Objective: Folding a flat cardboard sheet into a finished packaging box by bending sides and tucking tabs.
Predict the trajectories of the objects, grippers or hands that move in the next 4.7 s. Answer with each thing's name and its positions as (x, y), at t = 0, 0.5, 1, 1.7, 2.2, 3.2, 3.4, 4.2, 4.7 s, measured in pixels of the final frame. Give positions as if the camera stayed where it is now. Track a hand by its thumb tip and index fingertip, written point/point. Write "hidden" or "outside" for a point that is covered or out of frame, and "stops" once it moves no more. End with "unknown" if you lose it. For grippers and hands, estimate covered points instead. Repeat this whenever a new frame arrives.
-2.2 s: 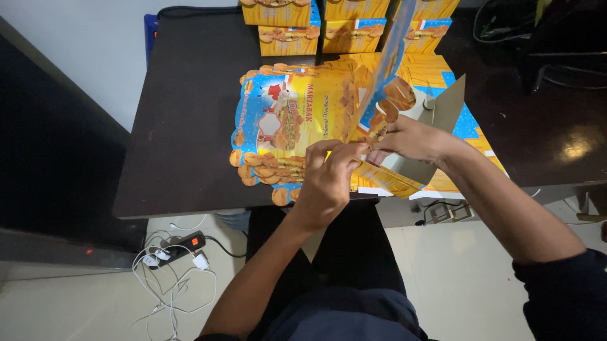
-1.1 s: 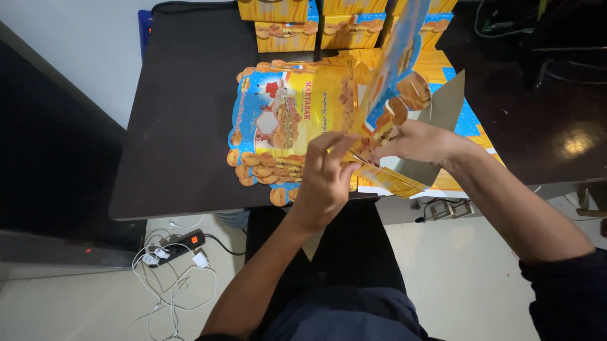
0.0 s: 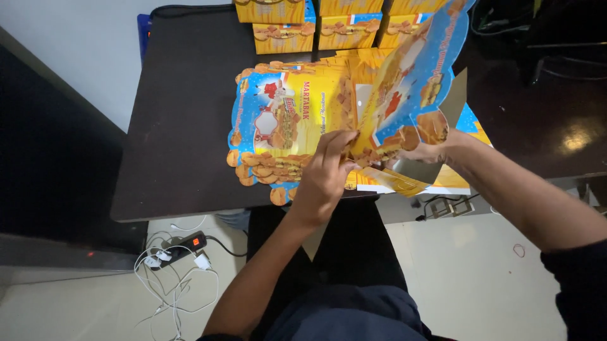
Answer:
yellow and blue printed cardboard box: (403, 114) (403, 116) (399, 108) (383, 109) (374, 102) (389, 117) (397, 120) (393, 120) (402, 118)
left hand: (360, 164)/(355, 131) (357, 162)/(353, 132) (339, 151)/(341, 116) (366, 160)/(299, 98) (356, 156)/(319, 108) (331, 144)/(328, 145) (330, 144)/(315, 137) (349, 157)/(332, 133) (328, 147)/(344, 141)
right hand: (383, 164)/(371, 162) (375, 161)/(370, 159) (352, 156)/(356, 153) (355, 117)/(347, 115) (341, 119)/(330, 114) (356, 158)/(349, 143) (358, 158)/(349, 152) (341, 150)/(338, 147) (348, 145)/(344, 144)

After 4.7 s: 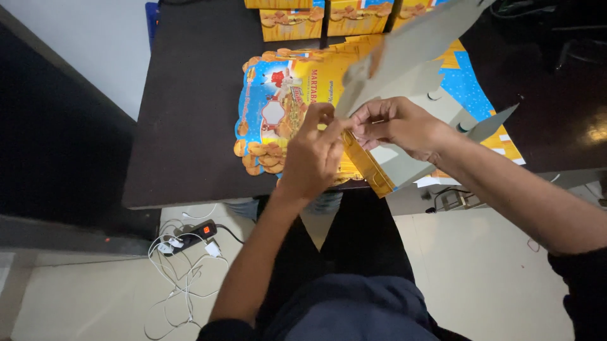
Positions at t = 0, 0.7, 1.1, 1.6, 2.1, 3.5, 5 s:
yellow and blue printed cardboard box: (413, 104) (413, 99) (411, 99) (408, 97) (406, 95) (361, 70) (339, 73)
left hand: (334, 134)/(351, 128) (353, 124)/(357, 115) (357, 126)/(357, 116) (356, 124)/(359, 119) (355, 124)/(356, 121) (294, 76)/(311, 73) (364, 109)/(354, 113)
right hand: (356, 133)/(352, 132) (363, 133)/(357, 129) (360, 134)/(351, 129) (361, 134)/(352, 133) (365, 130)/(359, 134) (466, 42)/(455, 35) (368, 150)/(369, 131)

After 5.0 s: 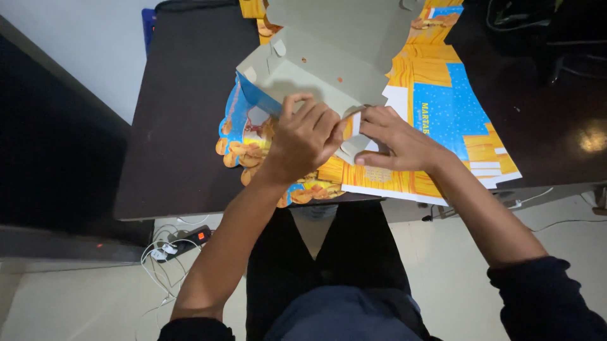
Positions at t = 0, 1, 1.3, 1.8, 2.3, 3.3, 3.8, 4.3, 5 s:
yellow and blue printed cardboard box: (322, 85) (318, 79) (317, 79) (317, 76) (318, 73) (350, 72) stops
left hand: (347, 122)/(337, 126) (325, 112)/(338, 96) (322, 112)/(336, 94) (309, 111)/(328, 85) (316, 115)/(335, 91) (326, 127)/(348, 106) (327, 132)/(357, 111) (330, 132)/(357, 106) (330, 133)/(358, 103)
right hand: (353, 164)/(356, 144) (348, 159)/(349, 148) (390, 87)/(386, 88) (365, 139)/(381, 122) (346, 147)/(343, 122) (340, 134)/(338, 128) (344, 128)/(350, 130) (342, 140)/(350, 134) (348, 136)/(356, 132)

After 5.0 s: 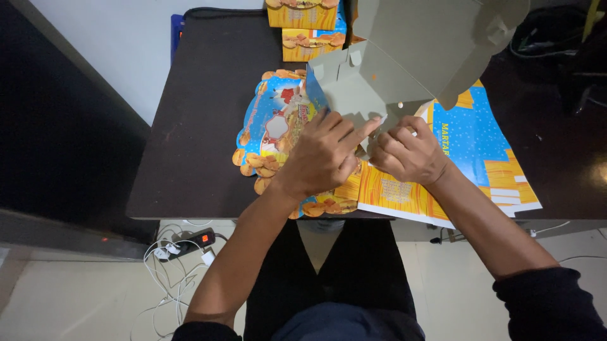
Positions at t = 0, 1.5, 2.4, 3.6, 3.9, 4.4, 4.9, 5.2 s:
yellow and blue printed cardboard box: (374, 87) (371, 87) (363, 89) (372, 86) (384, 76) (372, 89) (364, 90) (367, 92)
left hand: (350, 147)/(380, 119) (370, 150)/(377, 122) (366, 140)/(375, 131) (346, 138)/(369, 134) (345, 133)/(369, 136) (316, 138)/(342, 128) (345, 125)/(350, 121) (355, 133)/(359, 126)
right hand: (367, 151)/(376, 148) (371, 136)/(375, 136) (378, 162)/(390, 137) (353, 128)/(352, 132) (362, 134)/(353, 140) (396, 89)/(391, 89) (426, 119)/(427, 118) (411, 130)/(409, 118)

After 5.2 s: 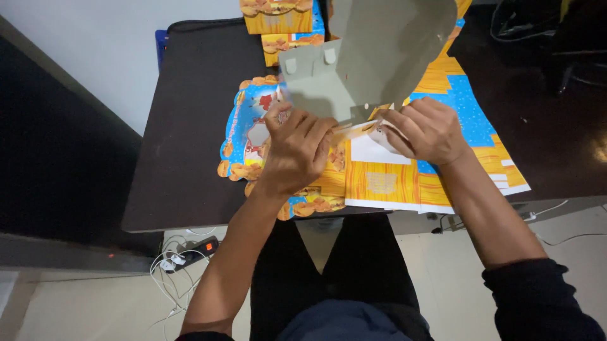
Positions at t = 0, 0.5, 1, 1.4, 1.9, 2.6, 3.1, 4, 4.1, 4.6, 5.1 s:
yellow and blue printed cardboard box: (340, 91) (331, 97) (343, 97) (331, 96) (331, 99) (335, 100) (334, 99) (331, 98) (329, 100) (334, 106) (327, 114)
left hand: (332, 132)/(335, 125) (338, 139)/(347, 141) (383, 127)/(382, 110) (360, 119)/(365, 113) (361, 115)/(374, 108) (364, 116)/(374, 116) (366, 117)/(375, 112) (361, 120)/(373, 113) (361, 125)/(372, 117) (364, 124)/(375, 119) (359, 126)/(365, 124)
right hand: (386, 124)/(383, 113) (376, 134)/(380, 127) (377, 127)/(383, 124) (371, 129)/(377, 128) (373, 128)/(378, 135) (378, 128)/(383, 134) (380, 127)/(383, 129) (376, 134)/(373, 132) (373, 139)/(372, 135) (374, 144)/(386, 143) (377, 144)/(398, 139)

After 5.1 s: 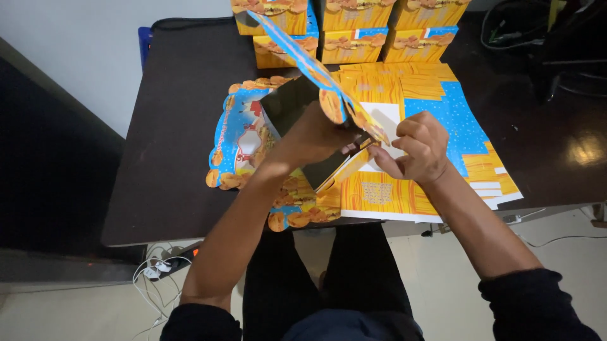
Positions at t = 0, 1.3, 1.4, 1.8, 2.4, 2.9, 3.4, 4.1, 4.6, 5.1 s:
yellow and blue printed cardboard box: (322, 118) (316, 121) (316, 121) (317, 123) (327, 113) (348, 104) (351, 102) (343, 93) (337, 100) (337, 104)
left hand: (357, 131)/(362, 129) (369, 145)/(365, 143) (366, 147)/(363, 147) (366, 145)/(364, 147) (371, 128)/(379, 126) (333, 61)/(342, 58) (326, 56)/(340, 61) (306, 60)/(299, 30) (327, 58)/(339, 52) (363, 95)/(373, 79)
right hand: (374, 150)/(397, 145) (366, 152)/(386, 129) (364, 154)/(384, 132) (376, 147)/(385, 129) (386, 122)/(387, 123) (412, 103)/(416, 87) (410, 109)/(401, 97) (366, 161)/(366, 115) (394, 120)/(396, 90) (410, 117)/(411, 104)

